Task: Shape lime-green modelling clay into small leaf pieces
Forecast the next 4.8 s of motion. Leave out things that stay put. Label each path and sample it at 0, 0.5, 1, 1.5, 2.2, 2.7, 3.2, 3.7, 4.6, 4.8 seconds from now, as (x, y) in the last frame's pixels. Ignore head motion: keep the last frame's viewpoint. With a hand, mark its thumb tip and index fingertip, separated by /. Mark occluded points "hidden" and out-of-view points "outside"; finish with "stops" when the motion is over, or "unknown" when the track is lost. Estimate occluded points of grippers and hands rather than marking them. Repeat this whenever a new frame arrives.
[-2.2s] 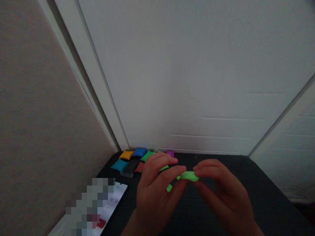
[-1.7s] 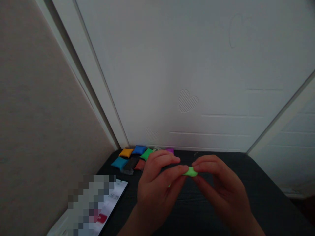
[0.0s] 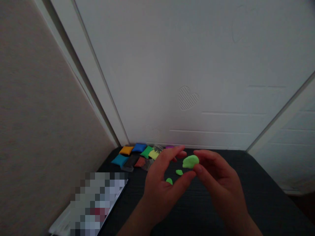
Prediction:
flattened lime-green clay piece: (191, 161) (191, 167) (191, 170) (185, 167) (185, 166) (188, 166) (191, 176) (196, 185) (192, 184) (193, 177)
left hand: (189, 173)/(185, 150) (187, 176)/(188, 161) (186, 179)/(184, 152) (188, 171)/(182, 150) (187, 170)/(184, 157) (187, 172)/(189, 163) (188, 179)/(194, 174) (186, 189)/(198, 186) (190, 190)/(198, 183) (193, 182)/(194, 176)
right hand: (195, 168)/(195, 155) (196, 180)/(195, 157) (194, 182)/(191, 164) (189, 178)/(186, 164) (194, 182)/(190, 162) (196, 175)/(193, 166) (199, 183)/(196, 177) (199, 191)/(198, 187) (201, 188)/(201, 189) (201, 184)/(198, 180)

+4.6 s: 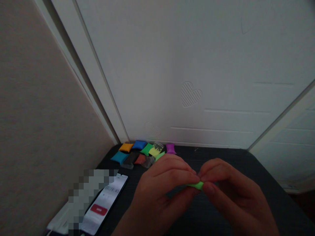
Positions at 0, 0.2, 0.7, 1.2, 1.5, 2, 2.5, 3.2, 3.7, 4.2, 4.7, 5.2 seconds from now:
flattened lime-green clay piece: (197, 186) (197, 177) (195, 169) (189, 168) (188, 166) (186, 169) (192, 174) (194, 179) (188, 168) (192, 163) (194, 167) (194, 169)
left hand: (194, 192)/(204, 185) (197, 183)/(199, 177) (193, 176)/(195, 167) (191, 172)/(193, 163) (192, 169)/(195, 163) (191, 173)/(188, 165) (195, 180)/(190, 154) (197, 184)/(191, 152) (194, 175)/(189, 154) (187, 170)/(191, 155) (189, 177)/(195, 154) (187, 181)/(191, 159)
right hand: (206, 190)/(207, 192) (207, 186)/(204, 181) (200, 180)/(199, 170) (198, 184)/(194, 165) (197, 180)/(192, 163) (196, 184)/(190, 169) (196, 186)/(190, 168) (196, 191)/(187, 168) (198, 180)/(197, 155) (200, 172)/(195, 161) (198, 176)/(193, 164) (199, 174)/(197, 167)

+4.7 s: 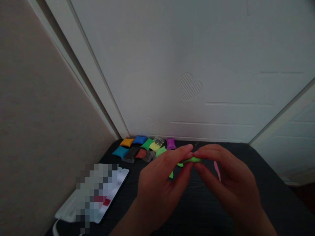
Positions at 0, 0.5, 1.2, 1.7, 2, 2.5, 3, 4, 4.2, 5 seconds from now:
left hand: (189, 170)/(194, 146) (186, 174)/(190, 151) (187, 177)/(193, 159) (185, 173)/(190, 158) (186, 172)/(190, 154) (186, 165)/(184, 145) (188, 165)/(185, 144) (188, 161)/(183, 145) (185, 159)/(181, 146) (188, 159)/(182, 144)
right hand: (198, 169)/(192, 157) (199, 167)/(196, 159) (202, 170)/(202, 165) (201, 168)/(199, 162) (200, 169)/(200, 163) (195, 166)/(193, 160) (196, 165)/(195, 160) (198, 160)/(196, 159) (197, 160)/(195, 153) (196, 161)/(195, 157)

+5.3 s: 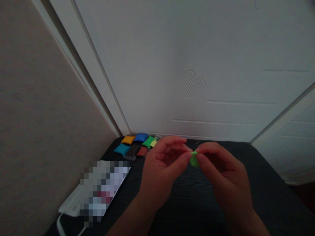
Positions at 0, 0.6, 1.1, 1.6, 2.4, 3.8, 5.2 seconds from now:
left hand: (191, 156)/(185, 142) (191, 155)/(187, 139) (188, 156)/(187, 137) (187, 156)/(189, 140) (186, 155)/(176, 137) (199, 171)/(189, 136) (195, 165)/(186, 139)
right hand: (198, 157)/(197, 156) (197, 159)/(195, 157) (196, 159)/(194, 156) (195, 162)/(193, 158) (198, 163)/(196, 148) (199, 174)/(195, 157) (200, 169)/(198, 158)

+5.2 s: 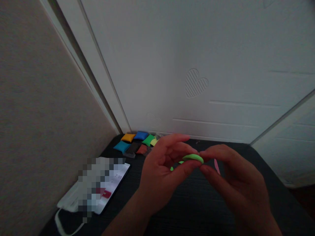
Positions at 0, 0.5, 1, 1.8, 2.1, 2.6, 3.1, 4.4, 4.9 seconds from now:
flattened lime-green clay piece: (193, 158) (196, 157) (200, 158) (209, 170) (209, 171) (208, 172) (208, 168) (214, 174) (216, 175)
left hand: (198, 166)/(189, 139) (197, 162)/(189, 140) (194, 167)/(184, 138) (196, 176)/(213, 166) (200, 176)/(210, 167) (201, 180)/(205, 160) (197, 176)/(204, 163) unknown
right hand: (202, 170)/(200, 159) (202, 164)/(202, 158) (207, 164)/(206, 156) (209, 179)/(210, 168) (212, 179)/(214, 165) (209, 179)/(212, 166) (210, 173)/(212, 164) (213, 177)/(217, 161) (213, 175)/(217, 157)

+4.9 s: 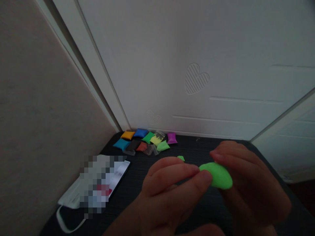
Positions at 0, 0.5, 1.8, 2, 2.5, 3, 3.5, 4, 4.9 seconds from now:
flattened lime-green clay piece: (217, 175) (213, 170) (199, 157) (197, 153) (197, 151) (199, 152) (199, 154) (202, 156) (204, 163)
left hand: (213, 218)/(227, 222) (199, 185)/(206, 183) (199, 159)/(200, 164) (196, 155)/(204, 155) (195, 158)/(200, 147) (196, 160)/(197, 147) (195, 161)/(200, 151) (195, 163)/(201, 154) (192, 166)/(203, 155)
right hand: (214, 175)/(219, 156) (213, 169)/(211, 163) (207, 155)/(203, 157) (207, 157)/(202, 151) (203, 158)/(200, 150) (204, 160)/(200, 151) (204, 162)/(202, 153) (204, 165)/(204, 155) (207, 169)/(207, 159)

